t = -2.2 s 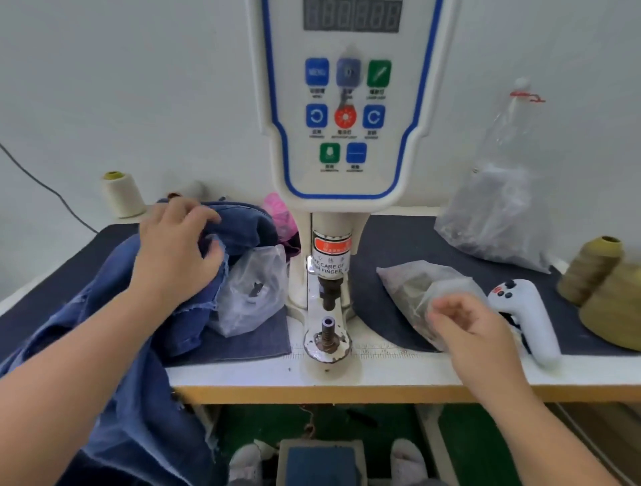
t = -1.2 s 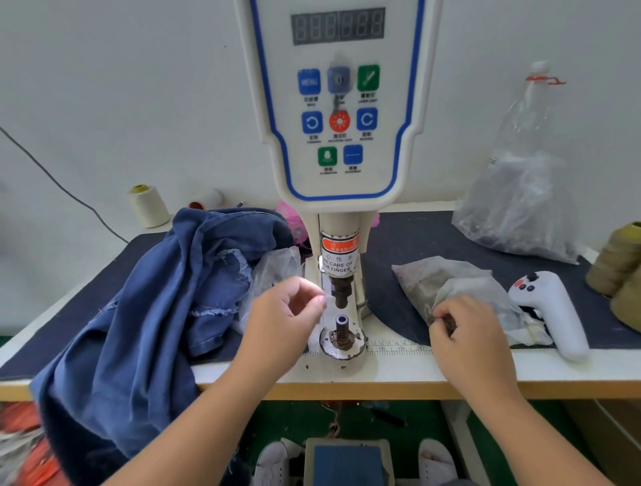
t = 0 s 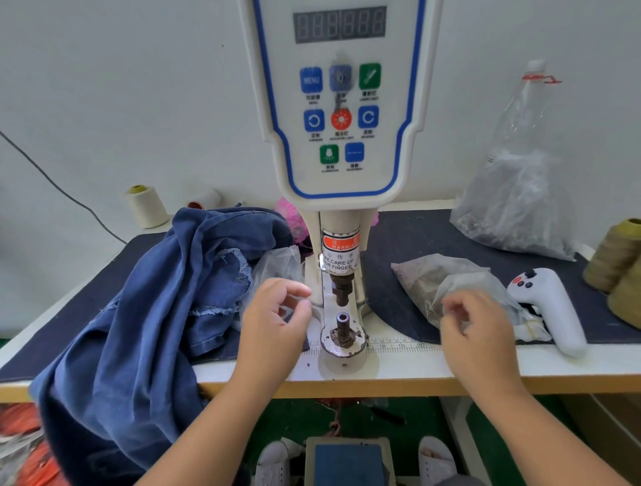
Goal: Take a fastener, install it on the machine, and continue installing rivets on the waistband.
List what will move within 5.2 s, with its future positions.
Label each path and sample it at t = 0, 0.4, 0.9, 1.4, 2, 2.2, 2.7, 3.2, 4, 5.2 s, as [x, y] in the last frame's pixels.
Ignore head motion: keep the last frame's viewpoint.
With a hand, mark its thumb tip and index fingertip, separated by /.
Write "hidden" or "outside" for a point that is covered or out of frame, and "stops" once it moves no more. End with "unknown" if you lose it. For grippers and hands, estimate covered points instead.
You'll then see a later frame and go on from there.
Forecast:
blue denim jeans: [155, 326] [155, 326] [155, 326] [155, 326] [155, 326] [155, 326] [155, 326] [155, 326] [155, 326] [167, 313]
small brass rivet cap: hidden hidden hidden hidden hidden hidden hidden [359, 308] [342, 305] hidden
left hand: [304, 302]/[312, 299] [273, 307]/[277, 301] [273, 307]/[275, 306] [273, 306]/[275, 307] [273, 307]/[276, 309] [272, 307]/[275, 309] [273, 306]/[275, 310] [273, 304]/[276, 308] [272, 304]/[275, 306] [169, 220]/[152, 218]
right hand: [451, 314]/[442, 310] [477, 315]/[462, 327] [469, 304]/[461, 310] [468, 312]/[470, 320] [465, 317]/[459, 328] [464, 312]/[455, 329] [454, 297]/[448, 303] [358, 312]/[350, 318] [352, 313]/[335, 305] [385, 366]/[354, 362]

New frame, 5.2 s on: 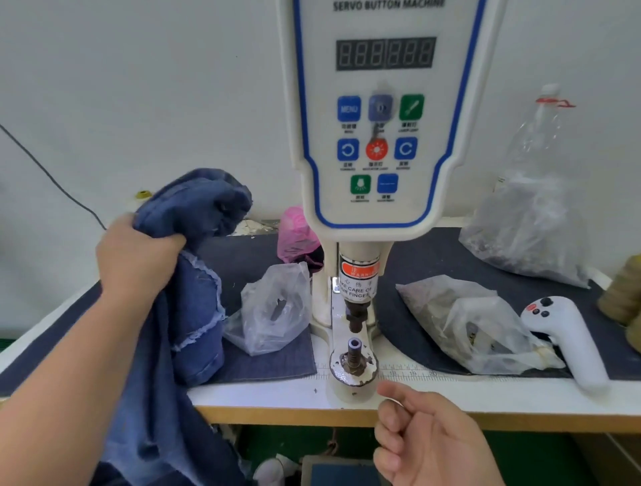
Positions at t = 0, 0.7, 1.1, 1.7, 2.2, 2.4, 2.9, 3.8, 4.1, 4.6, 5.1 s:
blue denim jeans: [170, 331] [258, 383] [352, 414] [378, 416] [366, 449] [363, 467] [370, 479] [390, 479] [378, 452] [372, 439] [364, 436]
left hand: [176, 233]/[158, 229] outside/[277, 415] [290, 377]/[291, 411] [342, 432]/[348, 420] [297, 392]/[273, 344] [349, 413]/[340, 373] [391, 410]/[373, 416] [342, 483]/[374, 440] [347, 383]/[361, 381] [327, 387]/[332, 352] [329, 349]/[321, 339]
right hand: [402, 402]/[366, 393] [315, 341]/[283, 297] [412, 440]/[394, 349] [408, 473]/[404, 351] outside/[413, 378] outside/[404, 399] outside/[391, 422] [413, 476]/[395, 414] [386, 404]/[388, 374] [379, 379]/[385, 348] [378, 358]/[388, 334]

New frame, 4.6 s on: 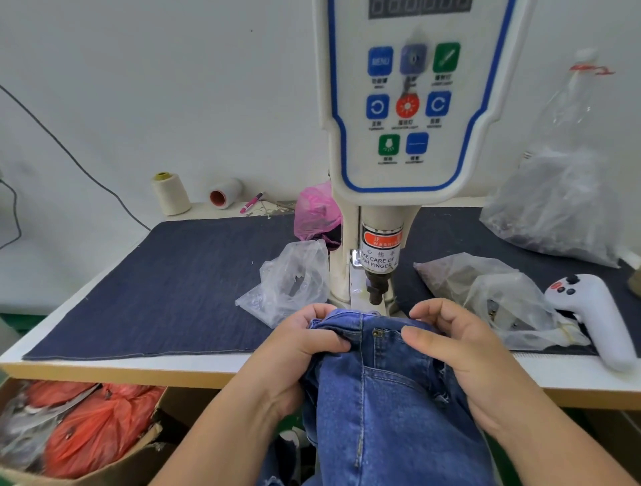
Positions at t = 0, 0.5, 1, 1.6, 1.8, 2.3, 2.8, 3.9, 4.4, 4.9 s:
blue denim jeans: [391, 406] [382, 402] [381, 395] [381, 384] [389, 383] [394, 388] [394, 393] [393, 392] [392, 387] [390, 386]
left hand: [347, 356]/[352, 324] [349, 320]/[341, 310] [345, 309]/[338, 294] [355, 281]/[353, 274] [364, 287]/[361, 278] [361, 288]/[354, 279] stops
right hand: [400, 348]/[405, 319] [398, 329]/[408, 307] [393, 318]/[408, 303] [389, 324]/[395, 297] [408, 331]/[400, 299] [406, 310]/[404, 297] [403, 304]/[398, 296] stops

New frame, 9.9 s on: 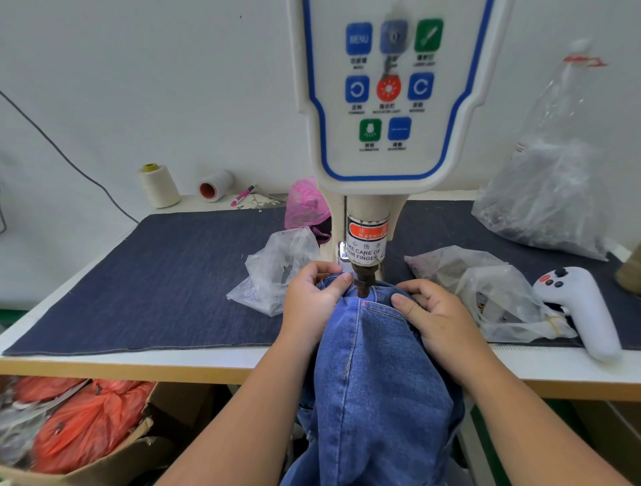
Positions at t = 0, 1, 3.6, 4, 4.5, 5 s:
blue denim jeans: [378, 388] [377, 390] [177, 284] [187, 290] stops
left hand: [348, 276]/[340, 270] [344, 278]/[339, 273] [157, 95]/[146, 97] [286, 273]/[290, 268] [281, 266]/[286, 258] [277, 268]/[277, 258]
right hand: [390, 293]/[387, 287] [390, 294]/[388, 288] [385, 358]/[378, 344] [455, 306]/[448, 306] [450, 319]/[448, 319] [450, 317]/[448, 320]

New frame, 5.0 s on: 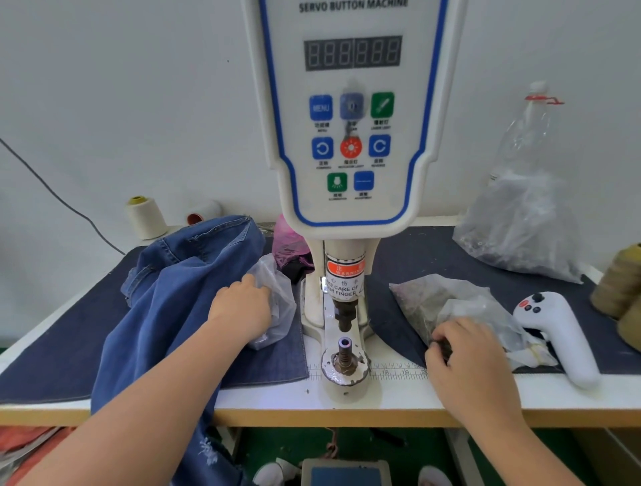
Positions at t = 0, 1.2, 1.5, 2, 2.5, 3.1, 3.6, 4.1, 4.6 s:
left hand: [262, 300]/[263, 289] [265, 290]/[269, 293] [290, 294]/[291, 306] [335, 337]/[333, 354] [338, 337]/[328, 351] [300, 310]/[294, 322] [281, 319]/[275, 329] stops
right hand: [435, 346]/[433, 349] [436, 343]/[435, 351] [437, 344]/[434, 352] [437, 344]/[434, 350] [439, 346]/[437, 354] [443, 344]/[438, 347] [456, 333]/[455, 336] [461, 337]/[463, 349] [462, 335]/[462, 348]

